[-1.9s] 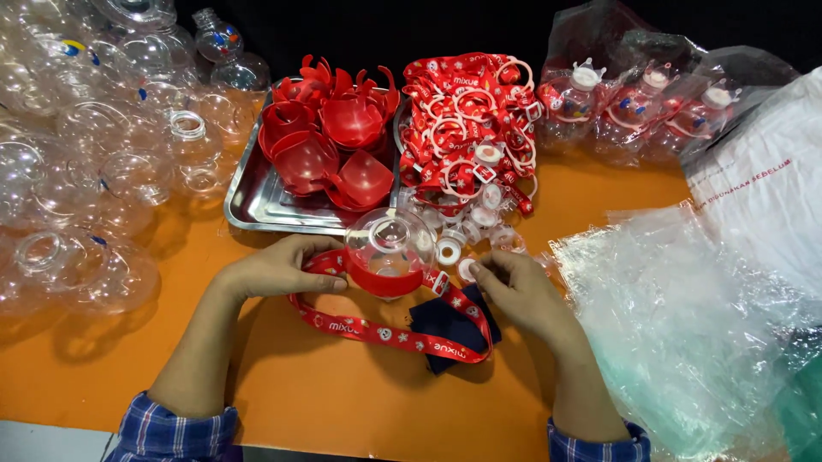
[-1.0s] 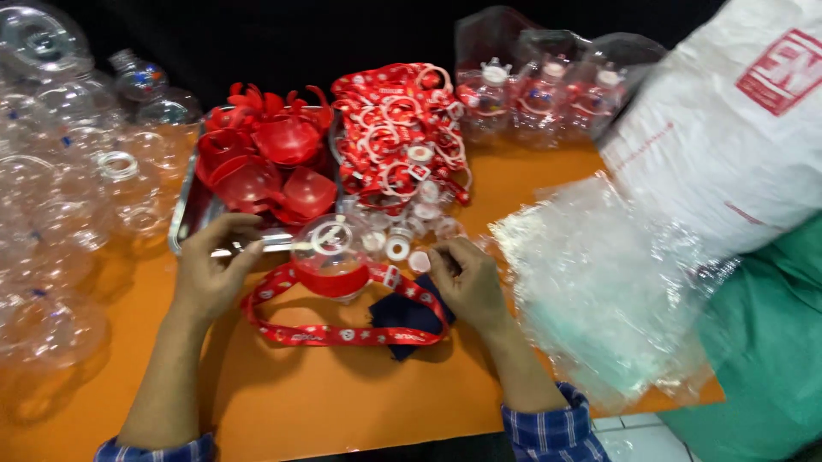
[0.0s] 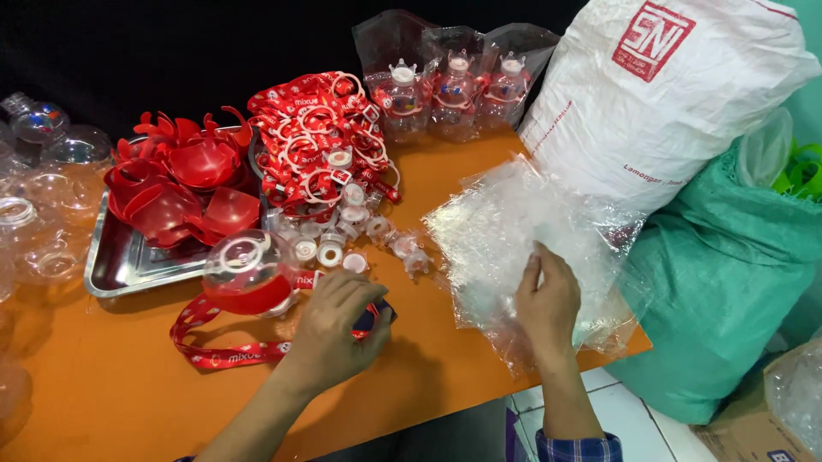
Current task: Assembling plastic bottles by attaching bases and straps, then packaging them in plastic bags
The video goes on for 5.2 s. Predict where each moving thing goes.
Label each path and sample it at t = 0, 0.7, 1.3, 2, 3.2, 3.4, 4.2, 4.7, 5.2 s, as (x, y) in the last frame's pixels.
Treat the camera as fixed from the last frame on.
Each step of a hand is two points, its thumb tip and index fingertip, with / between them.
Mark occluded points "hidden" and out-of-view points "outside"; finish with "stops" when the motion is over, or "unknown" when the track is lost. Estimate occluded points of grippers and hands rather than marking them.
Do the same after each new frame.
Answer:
clear plastic bag: (537, 276) (530, 270) (417, 304) (359, 393) (298, 372) (287, 374) (325, 337) (330, 330) (273, 318)
left hand: (387, 308)/(384, 295) (396, 325)/(395, 312) (401, 319)/(411, 297) (319, 353)/(320, 308) (287, 351)/(293, 354) (277, 363)/(275, 370) (192, 344)/(216, 339) (206, 348)/(224, 326) (211, 348)/(227, 340)
right hand: (535, 259)/(534, 242) (544, 255)/(539, 251) (367, 411)/(374, 377) (410, 322)/(410, 310) (316, 272)/(315, 273) (290, 283)/(286, 277) (425, 242)/(416, 257) (427, 270)/(433, 253) (285, 294)/(293, 240)

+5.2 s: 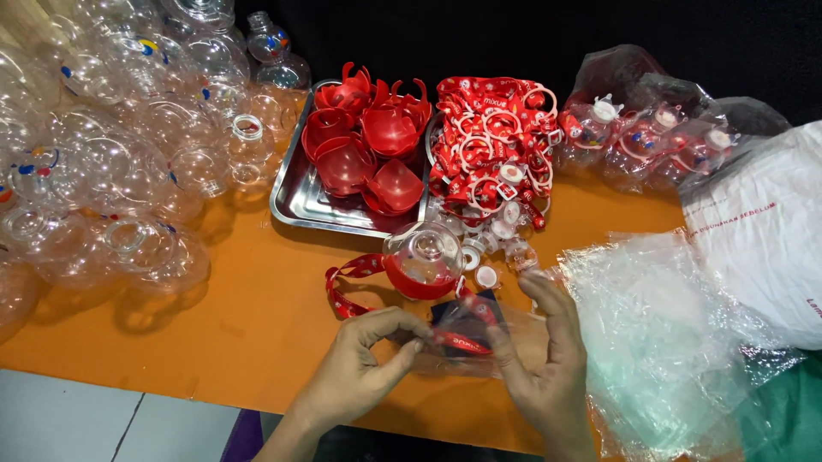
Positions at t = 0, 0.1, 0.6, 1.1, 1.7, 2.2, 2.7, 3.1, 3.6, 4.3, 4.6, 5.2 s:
clear plastic bag: (482, 343) (475, 344) (448, 383) (437, 396) (452, 387) (447, 389) (372, 383) (434, 373) (461, 355) (478, 312) (472, 268) (404, 199)
left hand: (419, 342)/(430, 339) (418, 348)/(428, 349) (413, 334)/(412, 337) (415, 335)/(412, 333) (400, 352)/(413, 298) (396, 317)/(400, 333) (370, 284)/(374, 294) (380, 275)/(385, 291) (397, 257)/(400, 267) (393, 248)/(392, 255) (394, 243)/(395, 250) (382, 235)/(383, 244)
right hand: (498, 327)/(522, 282) (473, 333)/(502, 264) (449, 396)/(435, 358) (427, 359)/(414, 332) (449, 322)/(446, 320) (430, 320)/(420, 314) (433, 344)/(407, 352) (455, 297)/(447, 295) (460, 261)/(456, 264) (452, 240)/(454, 240) (444, 246)/(452, 238) (435, 226)/(439, 236)

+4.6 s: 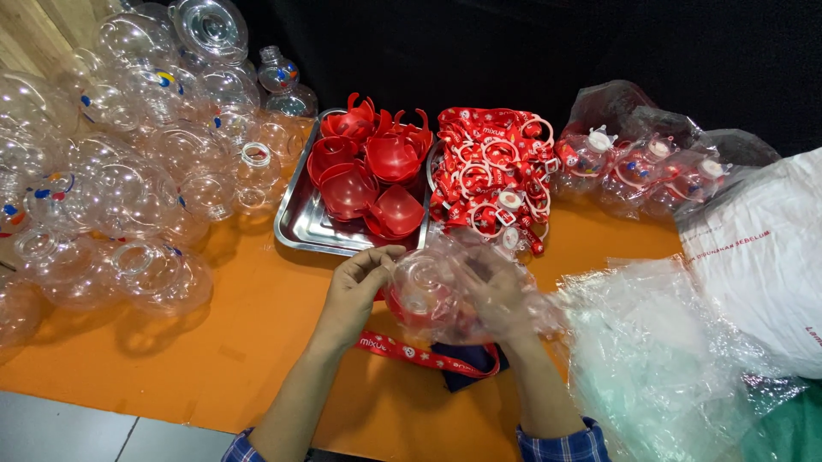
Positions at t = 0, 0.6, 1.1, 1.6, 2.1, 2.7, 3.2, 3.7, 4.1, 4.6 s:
clear bottle with red base and strap: (421, 289) (421, 289) (421, 289) (425, 298) (434, 299) (443, 294) (438, 288) stops
clear plastic bag: (473, 293) (407, 224) (427, 206) (408, 210) (417, 210) (416, 214) (402, 226) (418, 223) (427, 234) (430, 249)
left hand: (396, 268)/(397, 274) (385, 259)/(385, 268) (386, 263)/(393, 267) (388, 257)/(398, 262) (372, 284)/(384, 242) (430, 325)/(416, 253) (435, 327)/(408, 250) (434, 325)/(413, 252) (442, 325)/(421, 259) (442, 320)/(423, 265)
right hand: (445, 271)/(453, 263) (436, 251)/(440, 261) (439, 262)/(438, 279) (435, 335)/(442, 252) (412, 338)/(454, 254) (428, 328)/(466, 253) (434, 329)/(462, 248) (436, 317)/(461, 256) (441, 314)/(465, 254) (440, 318)/(444, 279)

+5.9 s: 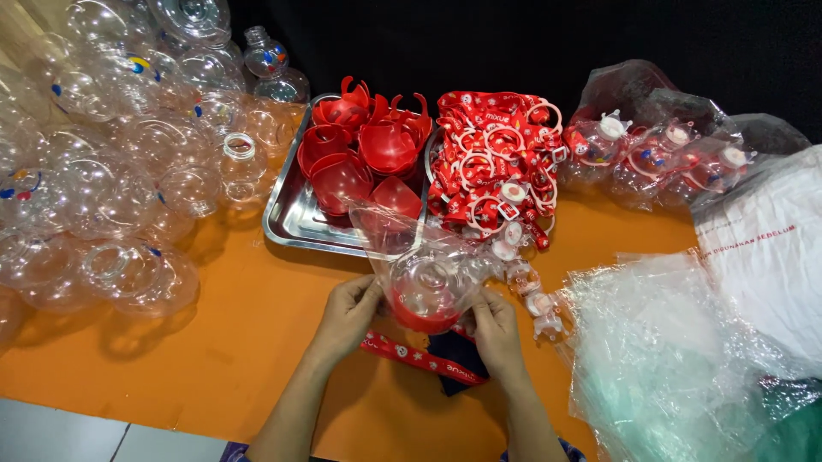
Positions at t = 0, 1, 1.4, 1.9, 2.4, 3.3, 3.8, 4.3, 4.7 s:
clear plastic bag: (424, 263) (431, 264) (433, 268) (439, 289) (435, 276) (436, 269) (432, 274) (434, 282) (436, 281)
left hand: (383, 280)/(394, 294) (391, 286)/(395, 277) (391, 288)/(394, 278) (399, 288)/(403, 286) (400, 280)/(402, 278) (386, 286)/(392, 291) (393, 285)/(391, 291) (384, 299)/(384, 299) (385, 307)/(394, 288)
right hand: (473, 288)/(455, 309) (467, 294)/(467, 300) (465, 291)/(469, 299) (455, 290)/(463, 278) (464, 305)/(464, 292) (456, 284)/(460, 282) (464, 292)/(464, 295) (445, 306)/(443, 301) (457, 317)/(453, 310)

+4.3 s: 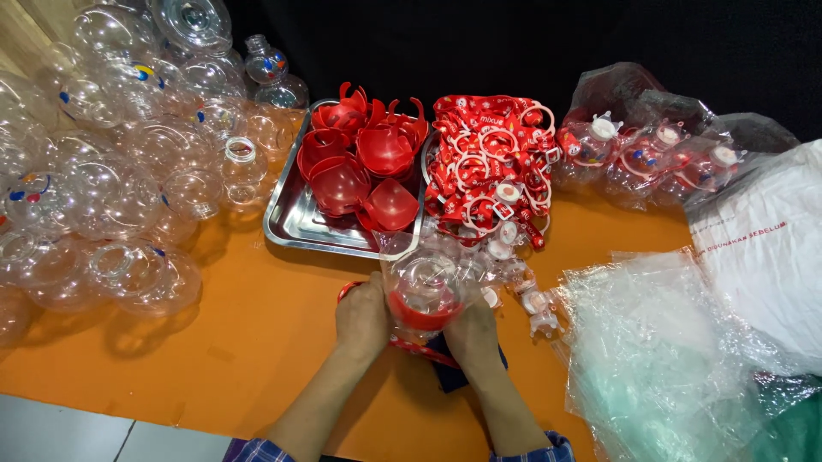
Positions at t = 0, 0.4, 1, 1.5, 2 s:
left hand: (383, 297)/(383, 297) (383, 304)/(391, 285) (376, 302)/(380, 303) (374, 305)/(381, 305) (375, 285)/(380, 261)
right hand: (442, 303)/(440, 298) (453, 313)/(450, 307) (458, 310)/(461, 313) (456, 317)/(457, 317) (482, 299)/(469, 314)

